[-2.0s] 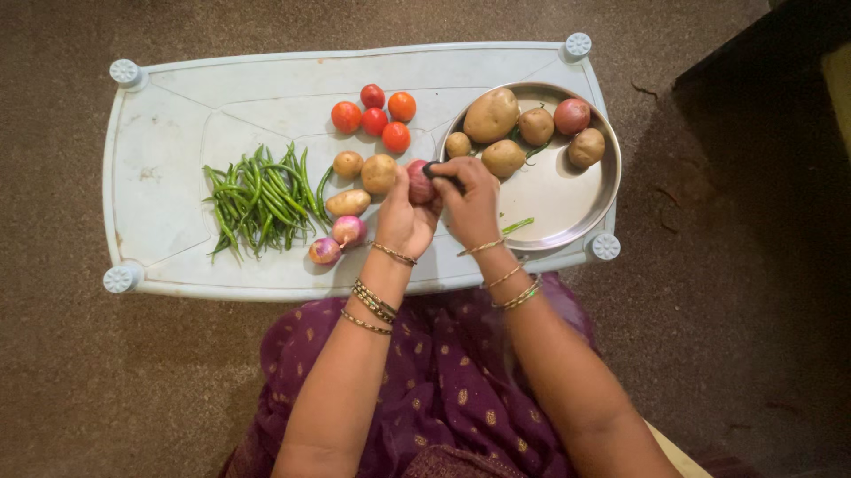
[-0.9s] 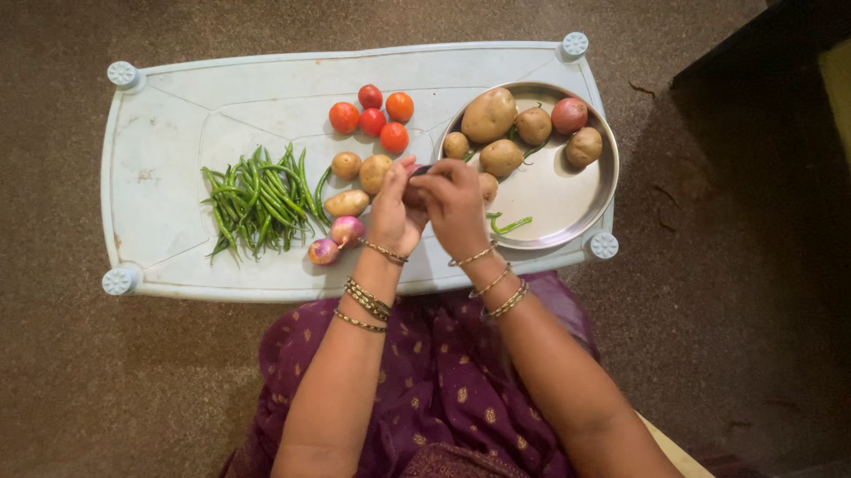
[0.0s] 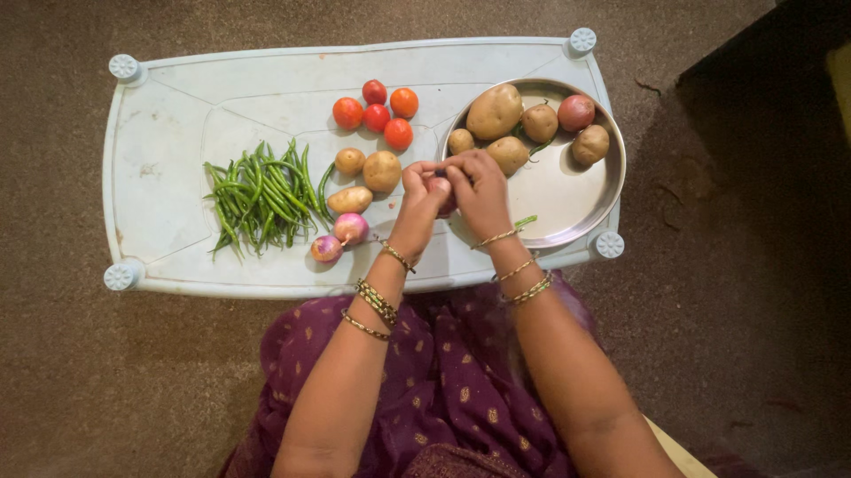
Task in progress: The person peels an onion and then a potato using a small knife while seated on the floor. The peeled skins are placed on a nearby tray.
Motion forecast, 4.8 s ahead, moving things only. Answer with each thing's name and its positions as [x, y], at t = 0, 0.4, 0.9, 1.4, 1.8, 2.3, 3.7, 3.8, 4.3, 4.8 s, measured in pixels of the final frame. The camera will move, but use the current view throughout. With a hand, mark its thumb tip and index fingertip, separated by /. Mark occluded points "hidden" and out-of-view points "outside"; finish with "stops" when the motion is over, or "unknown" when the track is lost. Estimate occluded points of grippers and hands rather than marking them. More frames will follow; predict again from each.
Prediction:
red onion: [440, 194] [429, 182] [411, 173] [424, 183] [414, 177] [430, 189] [418, 183] [413, 184] [417, 190] [430, 187]
small black scrubbing pad: [441, 173] [442, 164] [425, 174] [441, 172] [413, 185] [439, 172] [435, 173] [432, 178] [425, 170] [443, 167]
left hand: [441, 181]/[435, 169] [410, 166]/[427, 160] [386, 159]/[410, 158] [405, 168]/[418, 165] [383, 161]/[410, 156] [422, 163]/[438, 165] [399, 164]/[413, 162] [394, 167]/[407, 162] [394, 164]/[416, 161] [424, 176]/[415, 162]
right hand: [451, 170]/[446, 168] [450, 168]/[447, 159] [423, 192]/[426, 187] [447, 172]/[443, 165] [411, 208]/[405, 195] [445, 171]/[442, 167] [442, 176]/[440, 166] [432, 182]/[431, 172] [427, 182]/[422, 176] [452, 170]/[445, 164]

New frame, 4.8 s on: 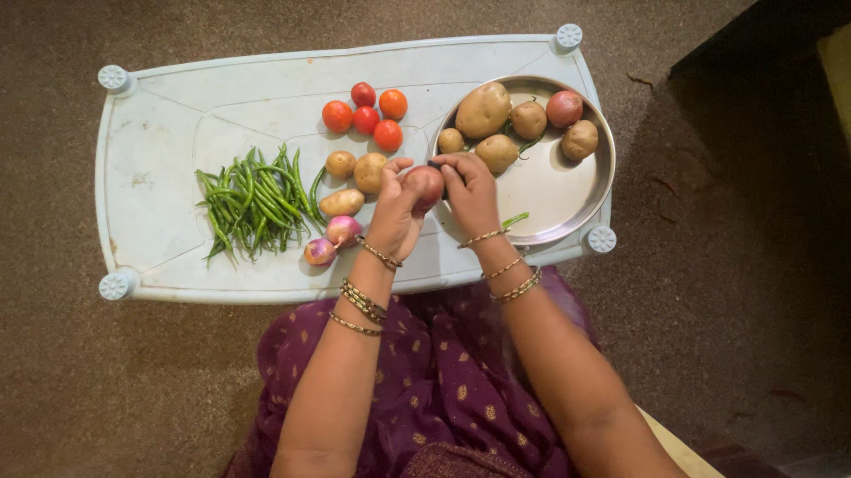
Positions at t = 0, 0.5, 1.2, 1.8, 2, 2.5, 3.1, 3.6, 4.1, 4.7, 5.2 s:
red onion: [424, 186] [400, 173] [405, 184] [425, 190] [424, 190] [405, 176] [418, 186] [398, 172] [413, 179] [399, 173] [416, 184]
small black scrubbing pad: [436, 166] [412, 177] [416, 171] [434, 168] [433, 169] [406, 182] [430, 167] [410, 178] [432, 173] [404, 177] [429, 169]
left hand: [418, 175]/[409, 161] [374, 161]/[394, 158] [383, 168]/[400, 159] [405, 169]/[422, 166] [414, 175]/[421, 167] [376, 162]/[398, 157] [401, 168]/[406, 167] [375, 158]/[390, 163] [394, 166]/[406, 160] [375, 161]/[392, 149] [399, 167]/[412, 158]
right hand: [445, 169]/[438, 162] [411, 196]/[409, 190] [417, 186]/[416, 177] [442, 168]/[434, 164] [441, 171]/[434, 165] [404, 207]/[394, 191] [438, 167]/[431, 163] [398, 203]/[399, 196] [436, 171]/[433, 163] [397, 202]/[392, 193] [435, 169]/[430, 162]

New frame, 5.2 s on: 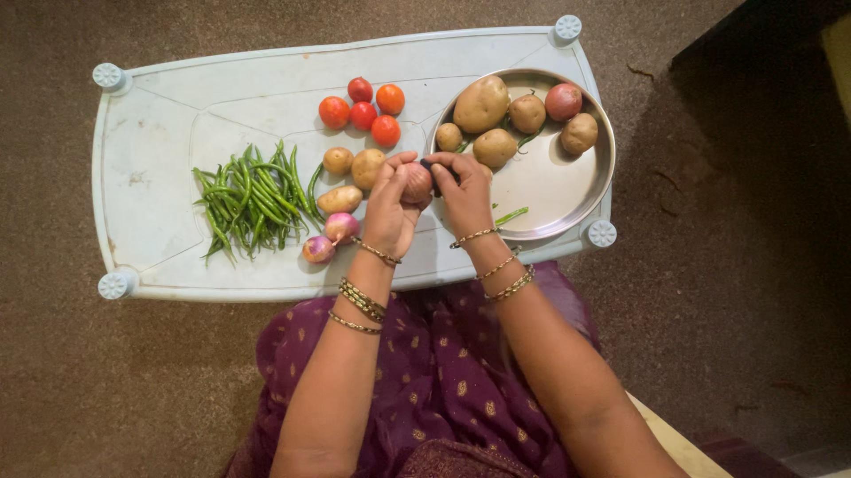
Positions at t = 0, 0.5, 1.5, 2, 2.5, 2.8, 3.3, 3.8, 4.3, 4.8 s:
red onion: [415, 183] [402, 177] [402, 179] [418, 185] [401, 180] [411, 186] [409, 180] [395, 171] [415, 179] [415, 180]
small black scrubbing pad: [428, 169] [408, 171] [404, 172] [429, 165] [404, 173] [416, 167] [425, 164] [401, 178] [431, 165] [413, 164]
left hand: [398, 166]/[411, 157] [368, 160]/[402, 154] [368, 163]/[402, 155] [381, 165]/[418, 161] [363, 161]/[398, 155] [375, 165]/[409, 159] [405, 171]/[395, 167] [373, 158]/[384, 166] [391, 162]/[408, 166] [368, 162]/[408, 160]
right hand: [434, 169]/[429, 161] [400, 202]/[392, 191] [404, 195]/[398, 185] [436, 166]/[429, 163] [405, 196]/[399, 185] [420, 175]/[415, 167] [431, 170]/[427, 163] [403, 199]/[398, 190] [437, 169]/[431, 161] [402, 195]/[394, 183]

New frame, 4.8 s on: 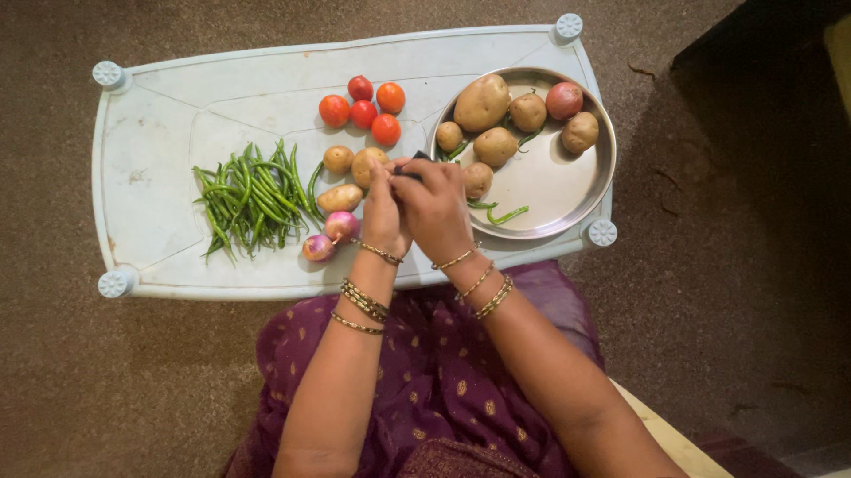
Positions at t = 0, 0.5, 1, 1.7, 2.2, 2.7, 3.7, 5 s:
red onion: [415, 180] [416, 180] [398, 170] [407, 179] [413, 186] [398, 174] [403, 186] [415, 189]
small black scrubbing pad: [414, 163] [428, 163] [410, 170] [407, 172] [425, 166] [405, 179] [401, 179] hidden
left hand: [368, 161]/[408, 160] [396, 167]/[400, 164] [378, 157]/[389, 161] [378, 166]/[410, 166] [379, 165]/[404, 166] [375, 162]/[391, 166] [371, 167]/[409, 163] [387, 169]/[412, 169]
right hand: [402, 195]/[394, 182] [434, 167]/[428, 159] [409, 189]/[407, 179] [403, 193]/[396, 184] [433, 168]/[426, 167] [395, 206]/[392, 198] [401, 205]/[394, 191] [429, 176]/[424, 169]

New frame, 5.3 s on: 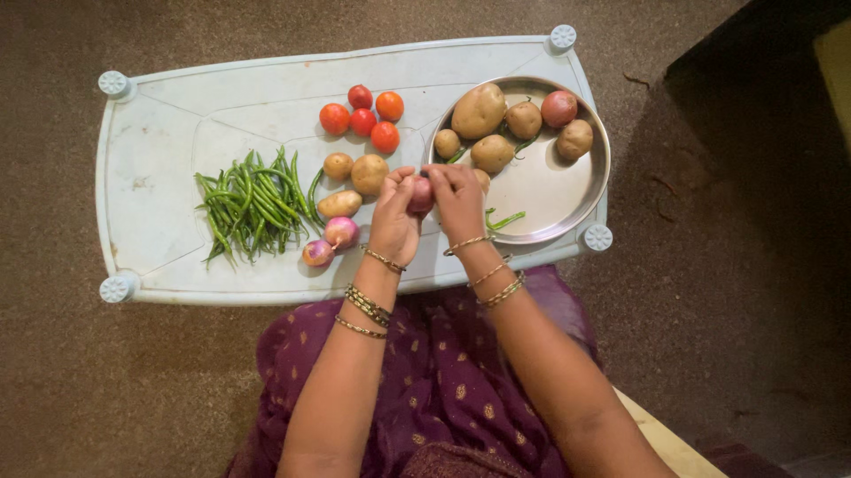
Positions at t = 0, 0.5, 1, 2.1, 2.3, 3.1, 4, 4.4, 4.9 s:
red onion: [419, 194] [407, 191] [410, 190] [403, 176] [402, 178] hidden [425, 216] [422, 232] [413, 243]
small black scrubbing pad: [424, 174] [417, 168] [421, 169] [407, 181] [406, 176] [408, 179] [434, 200] [443, 217] [441, 211]
left hand: [405, 177]/[411, 169] [380, 166]/[412, 164] [391, 171]/[410, 166] [381, 167]/[398, 166] [382, 166]/[406, 170] [364, 168]/[412, 168] [395, 213]/[409, 196] [411, 235]/[415, 212] [393, 235]/[407, 221]
right hand: [433, 173]/[426, 169] [414, 186]/[412, 175] [416, 189]/[412, 174] [400, 203]/[397, 196] [406, 194]/[406, 185] [401, 200]/[397, 188] [414, 239]/[424, 189] [433, 231]/[429, 208] [451, 201]/[437, 199]

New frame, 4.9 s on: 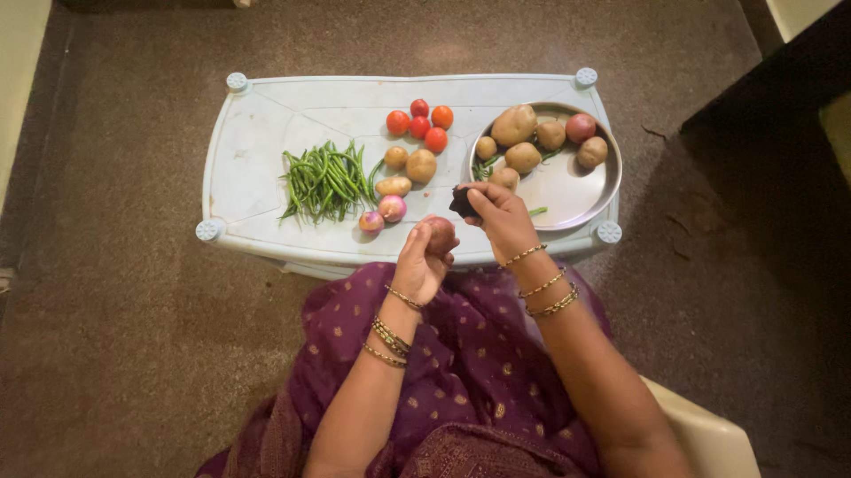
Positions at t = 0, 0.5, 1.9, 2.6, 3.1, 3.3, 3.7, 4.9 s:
red onion: [437, 235] [441, 200] [470, 183] [434, 162] [466, 181] [467, 182] [437, 162] hidden
small black scrubbing pad: [464, 202] [472, 179] hidden [441, 153] [444, 158] [445, 161] [447, 165] hidden
left hand: [422, 225]/[434, 217] [428, 191]/[433, 186] [467, 164]/[476, 163] [419, 157]/[438, 158] [464, 167]/[467, 166] [474, 180]/[462, 170] [424, 155]/[437, 158] [445, 158]/[453, 154]
right hand: [472, 194]/[461, 192] [474, 180]/[479, 162] [480, 147]/[472, 149] [434, 172]/[431, 148] [472, 154]/[460, 158] [478, 158]/[464, 162] [439, 170]/[446, 148] [455, 158]/[452, 140]

